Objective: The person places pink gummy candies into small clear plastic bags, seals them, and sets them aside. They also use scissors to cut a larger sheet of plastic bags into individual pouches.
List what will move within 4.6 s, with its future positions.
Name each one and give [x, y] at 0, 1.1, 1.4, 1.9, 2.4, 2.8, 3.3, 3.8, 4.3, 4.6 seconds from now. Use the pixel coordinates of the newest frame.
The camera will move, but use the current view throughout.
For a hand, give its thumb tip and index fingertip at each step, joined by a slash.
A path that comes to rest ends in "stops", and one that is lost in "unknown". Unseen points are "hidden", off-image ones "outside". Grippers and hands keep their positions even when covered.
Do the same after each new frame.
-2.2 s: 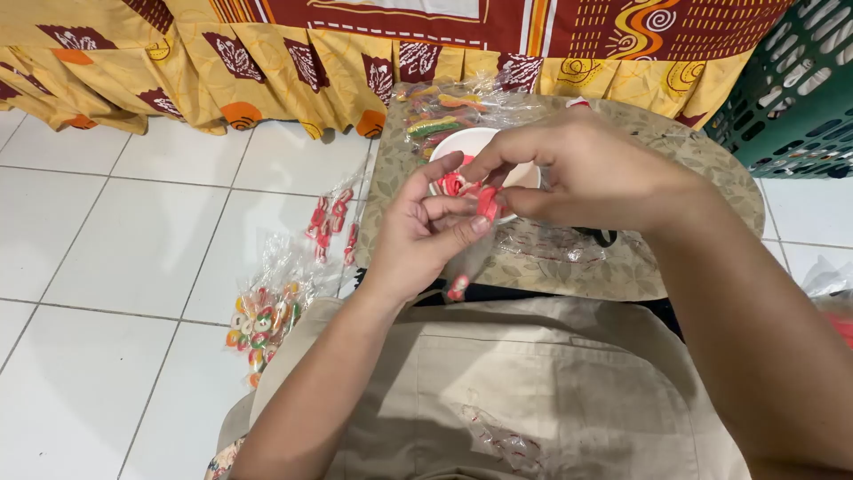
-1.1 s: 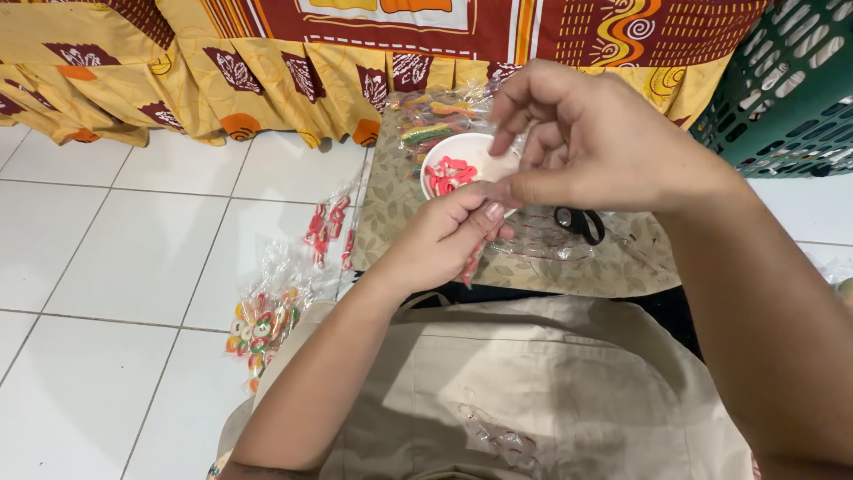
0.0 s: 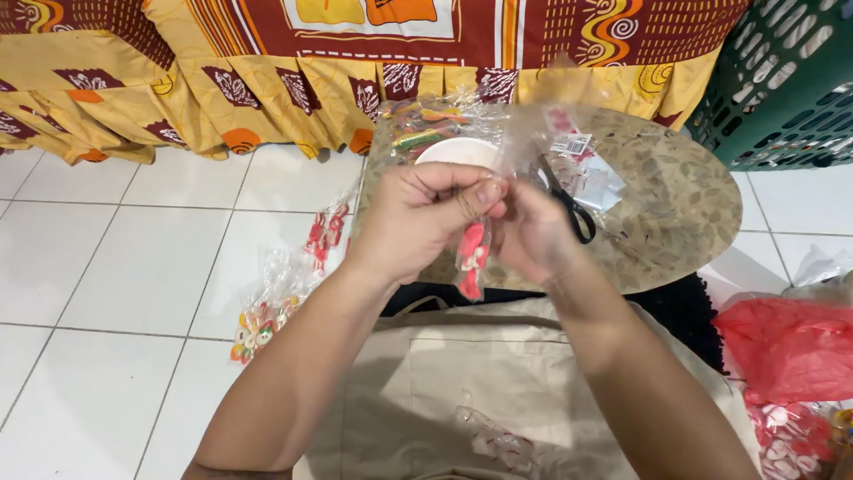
small clear candy bag: [473, 253] [591, 266] [498, 219] [509, 250] [504, 267] [493, 265] [479, 286] [475, 289] [472, 273] [466, 292]
left hand: [487, 188]/[500, 185] [578, 190]/[572, 176] [496, 213]/[496, 202] [503, 251]/[496, 239] [506, 257]/[506, 248] [488, 241]/[493, 233] [477, 255]/[479, 247] [469, 251]/[469, 243] [467, 244]/[475, 236] [474, 253]/[471, 244]
right hand: [508, 170]/[470, 178] [526, 185]/[507, 158] [522, 221]/[510, 244] [515, 252]/[526, 230] [521, 260]/[537, 242] [492, 261]/[527, 267] [494, 262]/[543, 260] [490, 245]/[520, 225] [499, 228]/[494, 219] [508, 197]/[494, 213]

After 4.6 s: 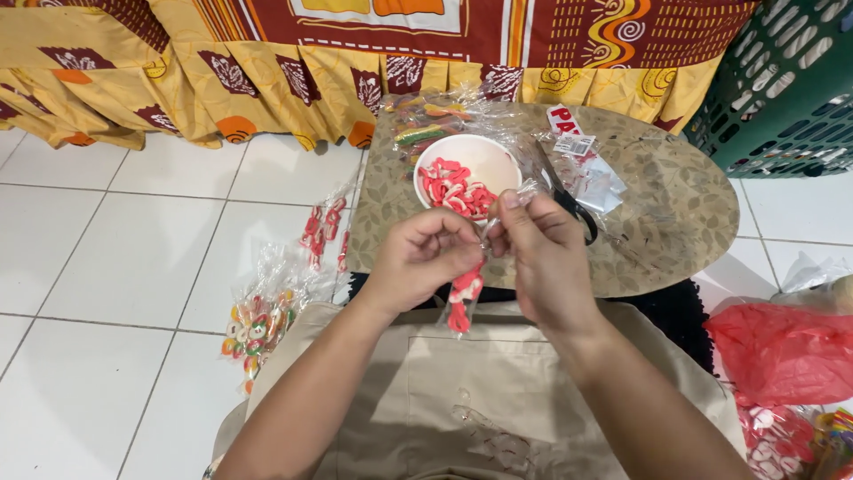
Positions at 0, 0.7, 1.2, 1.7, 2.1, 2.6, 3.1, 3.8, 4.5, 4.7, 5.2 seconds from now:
small clear candy bag: [464, 293] [303, 223] [323, 226] hidden hidden hidden hidden hidden hidden hidden hidden
small clear candy bag: hidden hidden hidden [605, 198] [619, 186] [607, 206] [639, 184] [436, 219] [423, 215] [430, 218] [442, 222]
left hand: [472, 254]/[470, 245] [312, 185]/[312, 187] [312, 180]/[290, 164] [460, 157]/[460, 136] [535, 197]/[536, 179] [576, 218]/[576, 197] [612, 188]/[589, 121] [429, 152]/[379, 106] [428, 191]/[385, 132] [442, 194]/[399, 128] [453, 197]/[418, 121]
right hand: [508, 198]/[493, 214] [544, 142]/[544, 129] [631, 166]/[634, 156] [605, 194]/[615, 196] [642, 180]/[646, 178] [630, 225]/[627, 205] [662, 146]/[721, 73] [503, 278]/[501, 251] [487, 160]/[480, 146] [492, 153]/[489, 136] [486, 164]/[476, 151]

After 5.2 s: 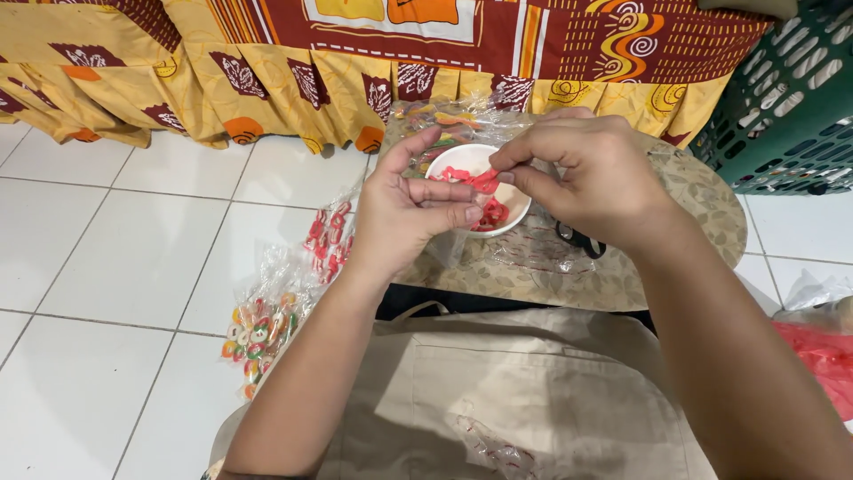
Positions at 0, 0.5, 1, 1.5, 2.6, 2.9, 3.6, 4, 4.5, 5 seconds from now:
small clear candy bag: [460, 233] [456, 221] [422, 216] [416, 230] [448, 230] [430, 232] [431, 238] [453, 240] [465, 242] [467, 247]
pink gummy candy: [485, 181] [467, 181] [419, 201] [421, 207] [448, 234] [424, 244] [430, 256] hidden hidden hidden
pink gummy candy: hidden hidden hidden [453, 155] [465, 186] [439, 216] [431, 216] [458, 226] [469, 233] hidden
pink gummy candy: hidden hidden hidden hidden hidden hidden [478, 166] [503, 184] [497, 198] [486, 204]
left hand: [473, 209]/[438, 132] [466, 182]/[434, 113] [430, 204]/[417, 156] [433, 219]/[409, 153] [461, 198]/[446, 157] [439, 190]/[426, 160] [440, 232]/[419, 170] [467, 243]/[454, 158] [480, 251]/[469, 164] [484, 214]/[468, 162]
right hand: [509, 177]/[500, 165] [491, 178]/[475, 168] [443, 161]/[435, 142] [466, 156]/[454, 144] [485, 186]/[475, 163] [469, 177]/[452, 142] [482, 170]/[474, 160] [522, 184]/[502, 160] [519, 198]/[500, 179] [506, 204]/[497, 184]

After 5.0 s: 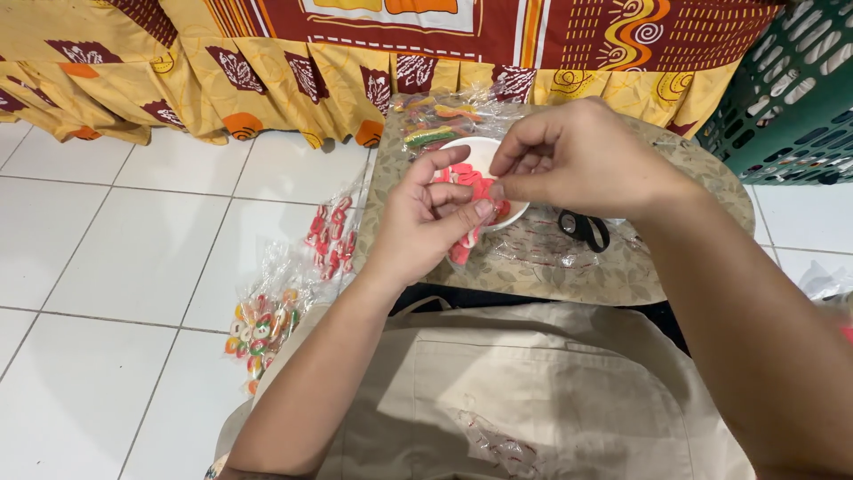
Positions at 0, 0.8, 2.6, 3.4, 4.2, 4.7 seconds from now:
small clear candy bag: [467, 240] [492, 225] [575, 279] [545, 229] [523, 278] [489, 280]
left hand: [483, 206]/[466, 153] [503, 215]/[513, 161] [594, 203]/[589, 184] [526, 237]/[518, 223] [509, 237]/[516, 228] [498, 242]/[500, 232]
right hand: [506, 196]/[496, 176] [511, 164]/[514, 152] [563, 167]/[556, 153] [566, 223]/[573, 198] [520, 244]/[553, 240] [528, 254]/[586, 264]

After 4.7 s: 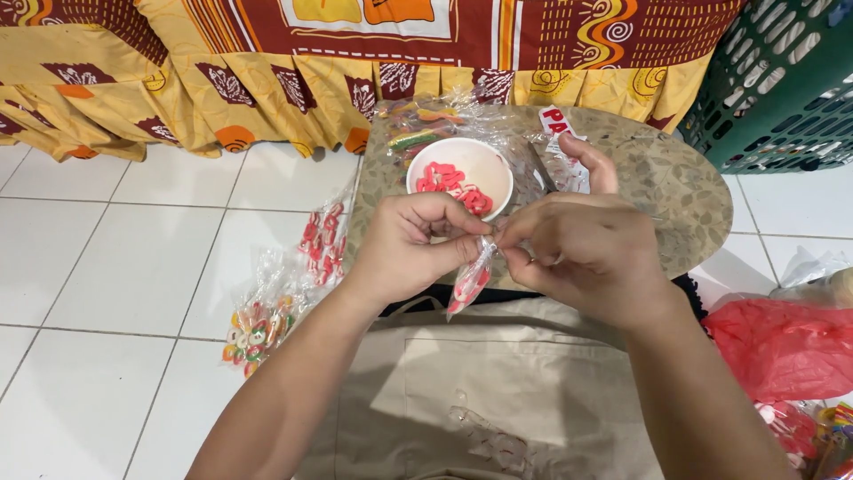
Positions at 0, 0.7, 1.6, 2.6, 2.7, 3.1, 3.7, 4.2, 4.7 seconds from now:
small clear candy bag: [469, 280] [466, 279] [323, 251] hidden hidden hidden hidden hidden hidden
black-handled scissors: [544, 175] [544, 175] [544, 175] [557, 195] [559, 197] [640, 186] [724, 289] [634, 404] [602, 474]
clear plastic sheet with barcode label: [540, 173] [540, 173] [540, 173] [540, 173] [540, 173] [575, 192] [649, 419] outside outside
left hand: [479, 243]/[480, 233] [470, 235]/[473, 224] [348, 208]/[349, 199] [485, 204]/[490, 193] [509, 225]/[517, 221] [540, 211]/[538, 207] [514, 415]/[538, 392] [453, 384]/[459, 352] [422, 424]/[429, 396]
right hand: [504, 252]/[558, 259] [504, 224]/[509, 181] [457, 148]/[447, 139] [556, 220]/[583, 198] [556, 221]/[584, 195] [652, 218]/[667, 196] [636, 307]/[652, 289] [589, 430]/[604, 377] outside/[588, 450]

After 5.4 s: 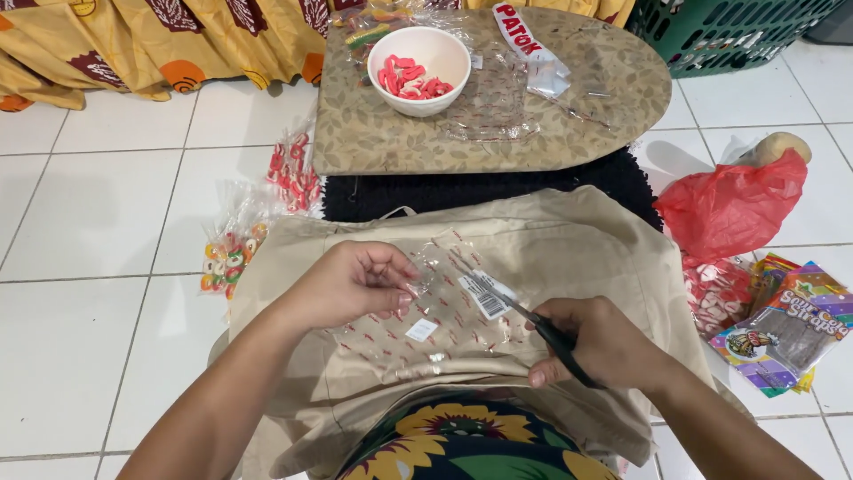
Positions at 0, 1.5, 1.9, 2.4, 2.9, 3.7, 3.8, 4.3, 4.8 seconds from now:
black-handled scissors: [536, 321] [516, 352] [514, 338] [571, 369] [557, 317] [534, 303] [537, 306] [541, 317] [533, 322]
clear plastic sheet with barcode label: [437, 312] [444, 320] [435, 314] [434, 299] [413, 274] [418, 285] [420, 283] [434, 283] [448, 294]
left hand: [403, 300]/[415, 281] [415, 340]/[437, 296] [399, 318]/[410, 314] [368, 301]/[409, 249] [390, 261]/[391, 179] [387, 265]/[413, 243] [389, 267]/[414, 242] [402, 272]/[415, 239] [427, 290]/[440, 242]
right hand: [531, 381]/[530, 330] [506, 407]/[517, 371] [503, 392]/[511, 354] [545, 407]/[551, 366] [580, 396]/[533, 312] [551, 373]/[526, 306] [553, 371]/[543, 314] [555, 383]/[546, 328] [532, 383]/[534, 334]

